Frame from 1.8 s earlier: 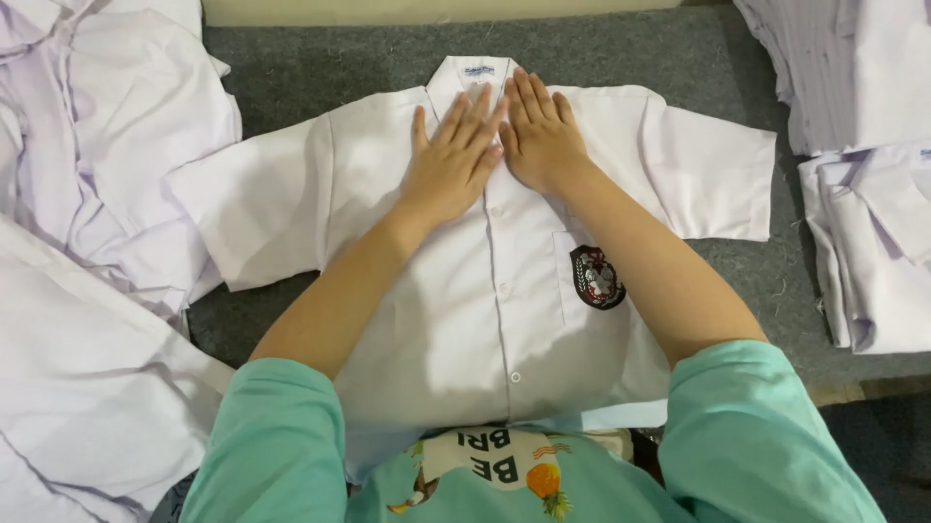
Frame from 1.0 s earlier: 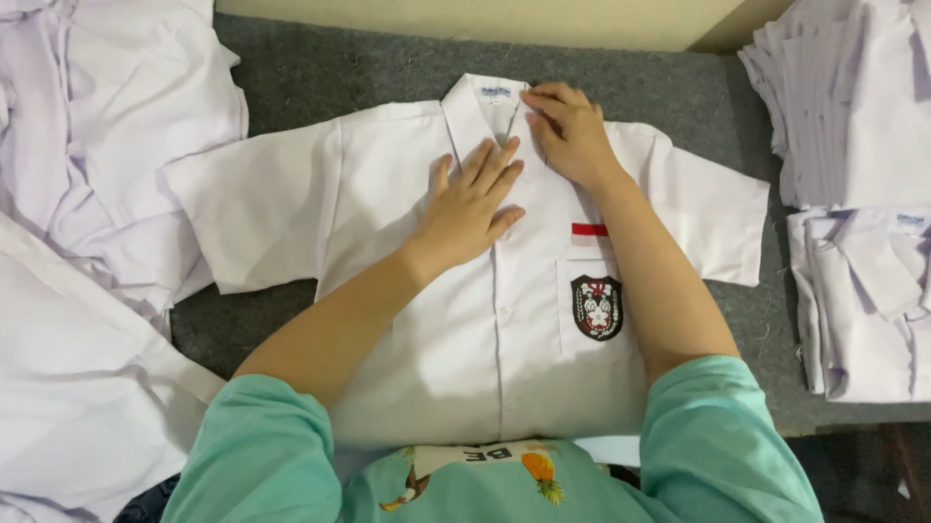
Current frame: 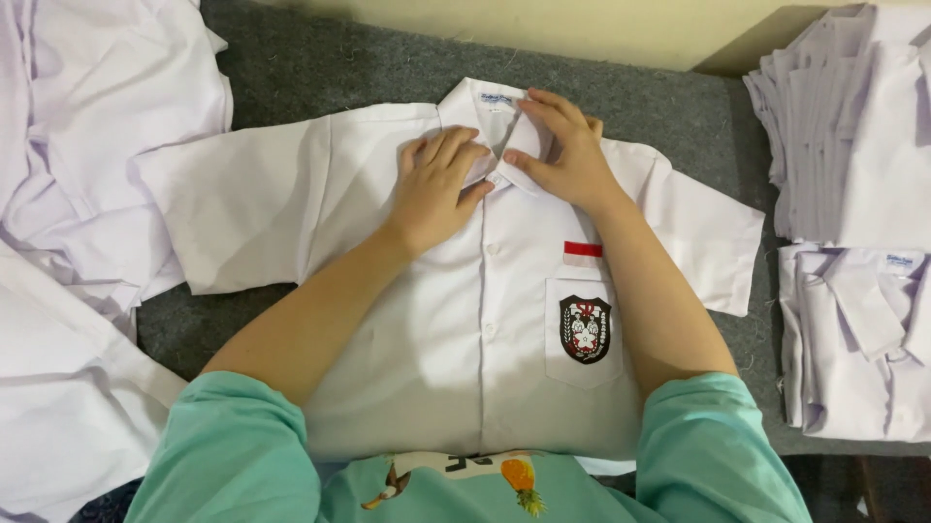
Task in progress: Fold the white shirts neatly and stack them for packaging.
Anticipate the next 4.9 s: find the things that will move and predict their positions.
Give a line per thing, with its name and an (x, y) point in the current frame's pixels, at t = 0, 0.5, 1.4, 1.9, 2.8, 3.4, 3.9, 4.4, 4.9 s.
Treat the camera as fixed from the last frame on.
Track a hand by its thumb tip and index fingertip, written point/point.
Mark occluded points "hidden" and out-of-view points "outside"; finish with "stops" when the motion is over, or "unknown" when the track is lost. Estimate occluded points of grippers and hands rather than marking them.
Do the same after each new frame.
left hand: (490, 184)/(484, 157) (488, 170)/(474, 114) (492, 151)/(467, 111) (484, 124)/(472, 85) (468, 92)/(470, 88) (467, 87)/(468, 100) (470, 78)/(473, 86) (471, 84)/(478, 89) (474, 79)/(482, 78)
right hand: (508, 157)/(517, 106) (515, 137)/(533, 82) (546, 117)/(555, 89) (541, 130)/(539, 107) (567, 104)/(565, 112) (564, 105)/(564, 116) (558, 103)/(553, 104) (566, 96)/(564, 102) (568, 90)/(562, 86)

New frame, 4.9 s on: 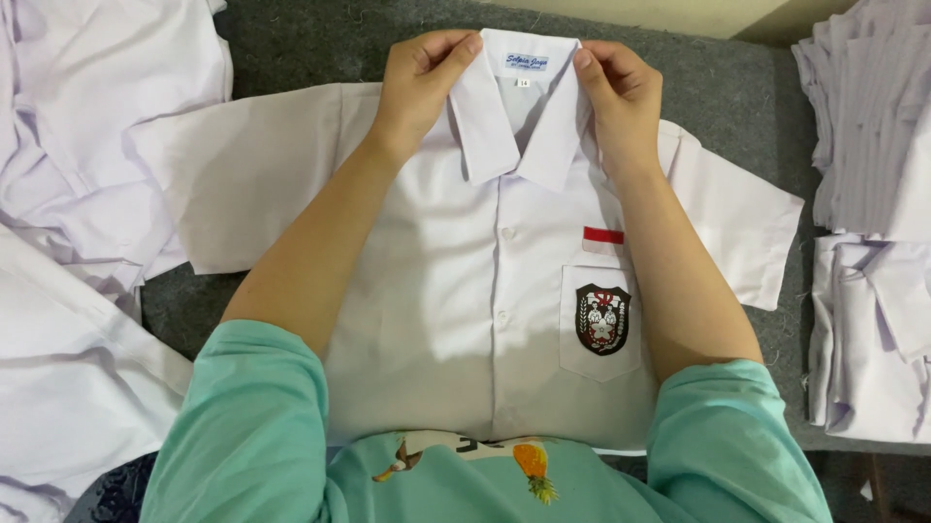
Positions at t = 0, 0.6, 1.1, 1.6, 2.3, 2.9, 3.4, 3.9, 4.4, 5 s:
white short-sleeved uniform shirt: (499, 273) (500, 275) (491, 280) (501, 293) (502, 271) (504, 267) (519, 283) (522, 272) (535, 191) (532, 182)
left hand: (476, 41)/(485, 40) (432, 64)/(443, 90) (397, 77)/(394, 88) (340, 140)/(277, 142) (276, 93)/(233, 100) (181, 133)/(156, 79) (465, 109)/(436, 54) (476, 52)/(458, 35) outside (280, 208)/(223, 185)
right hand: (579, 55)/(572, 50) (594, 61)/(597, 103) (597, 80)/(624, 125) (696, 142)/(761, 180) (772, 139)/(799, 160) (816, 202)/(822, 176) (667, 482)/(693, 437) (675, 460)/(662, 472) (803, 162)/(811, 168) (623, 407)/(617, 361)

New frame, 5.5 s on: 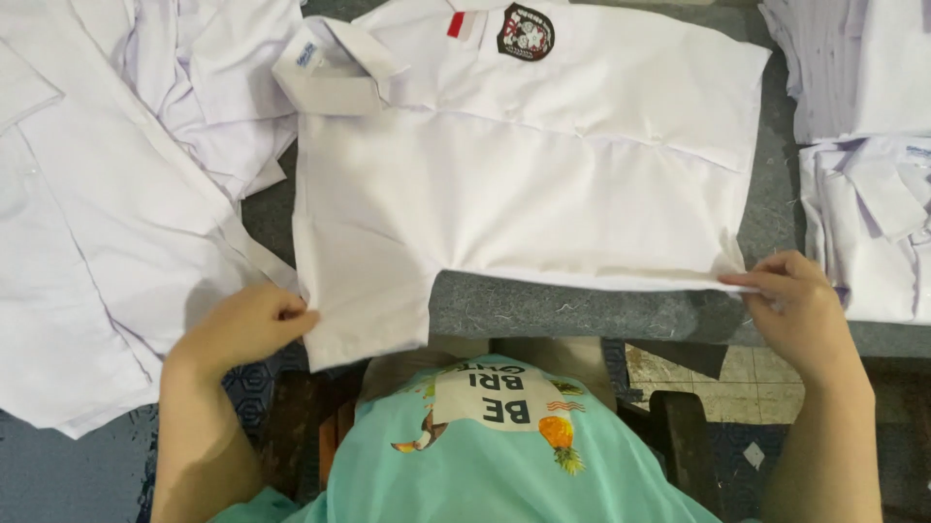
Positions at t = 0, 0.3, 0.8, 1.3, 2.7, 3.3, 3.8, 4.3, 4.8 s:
white short-sleeved uniform shirt: (524, 142) (524, 141) (534, 159) (534, 171) outside (528, 103) (533, 143) (528, 163) (531, 177)
left hand: (315, 315)/(270, 327) (312, 228)/(296, 243) (324, 284)/(319, 294) (396, 60)/(379, 55) outside (276, 240)/(266, 235) (318, 261)/(329, 242) (357, 301)/(342, 251) (338, 355)/(358, 338)
right hand: (744, 294)/(729, 274) (717, 302)/(728, 272) (802, 316)/(800, 307) (785, 163)/(767, 162) (901, 31)/outside (770, 235)/(757, 229) (761, 271)/(773, 264) (745, 274)/(780, 248) (757, 313)/(767, 291)

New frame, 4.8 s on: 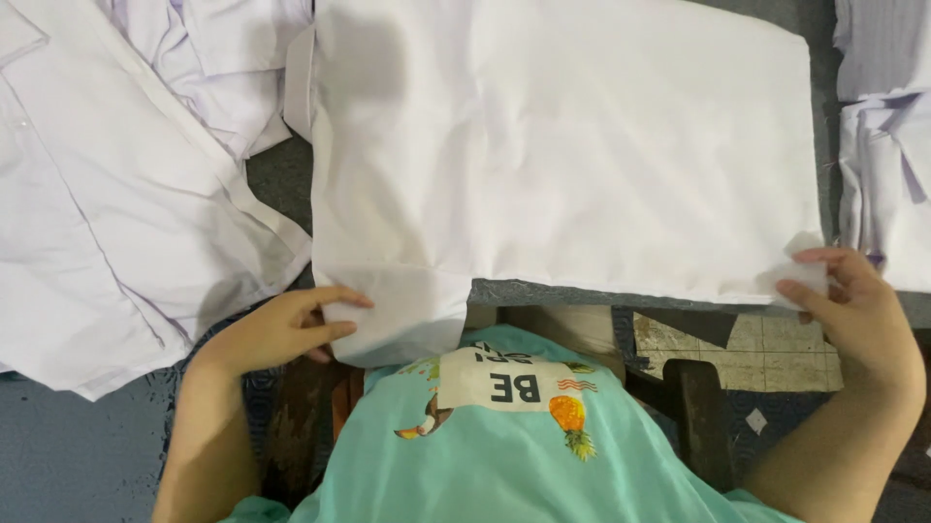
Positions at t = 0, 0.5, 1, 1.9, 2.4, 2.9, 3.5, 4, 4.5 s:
white short-sleeved uniform shirt: (550, 142) (546, 141) (535, 161) (537, 156) (543, 143) (536, 163) (536, 162) (542, 146) (537, 133)
left hand: (353, 327)/(372, 309) outside outside outside outside outside outside outside outside
right hand: (783, 287)/(795, 264) (798, 65)/(815, 59) (778, 8)/(790, 41) outside outside (775, 3)/(781, 24) outside/(801, 7) outside outside

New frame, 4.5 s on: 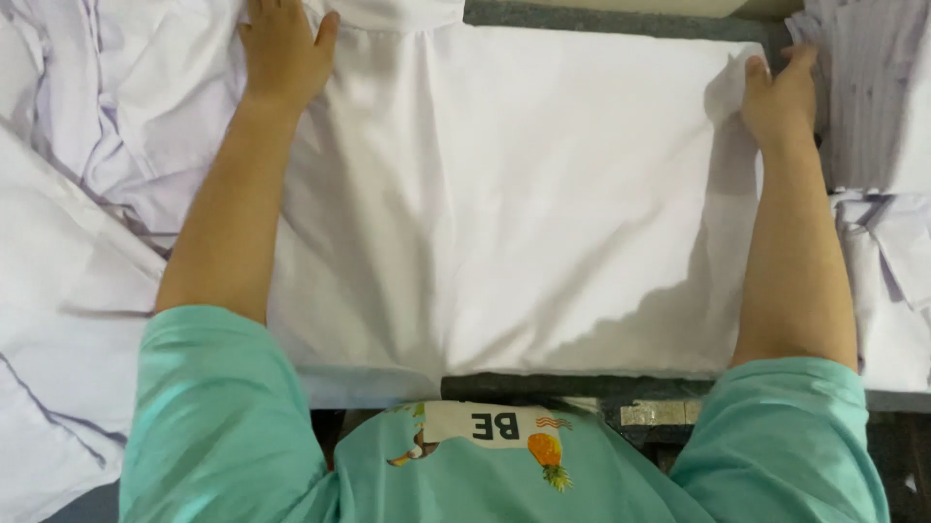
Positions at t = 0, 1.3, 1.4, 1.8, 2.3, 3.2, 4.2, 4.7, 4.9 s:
white short-sleeved uniform shirt: (509, 200) (472, 189) (474, 187) (472, 190) (471, 187) (495, 185) stops
left hand: (332, 15)/outside (259, 298)/(263, 268) (262, 297)/(261, 264) (237, 275)/(231, 248) (223, 210)/(227, 187) (256, 257)/(242, 236) (426, 222)/(396, 173) (381, 61)/(349, 22) (362, 55)/(317, 16)
right hand: (763, 59)/(784, 55) (761, 287)/(765, 329) (764, 286)/(772, 333) (764, 293)/(772, 310) (763, 290)/(769, 303) (596, 262)/(595, 263) (590, 218)/(598, 182) (561, 61)/(585, 25) (662, 58)/(694, 28)

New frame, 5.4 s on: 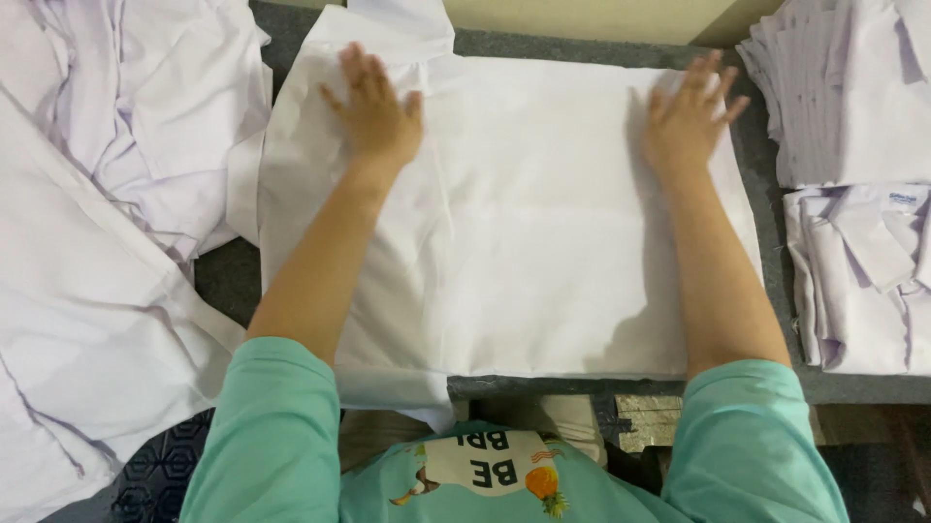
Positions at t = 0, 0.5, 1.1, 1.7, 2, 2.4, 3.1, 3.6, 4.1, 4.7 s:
left hand: (414, 93)/(370, 56) (463, 101)/(427, 64) (390, 83)/(339, 50) (360, 84)/(329, 56) stops
right hand: (653, 85)/(702, 58) (557, 106)/(568, 75) (716, 88)/(742, 73) (655, 94)/(665, 83) (668, 84)/(668, 83) (754, 83)/(740, 81) (779, 84)/(764, 74) (715, 80)/(715, 70) (755, 88)/(740, 79) (529, 73)/(539, 58)

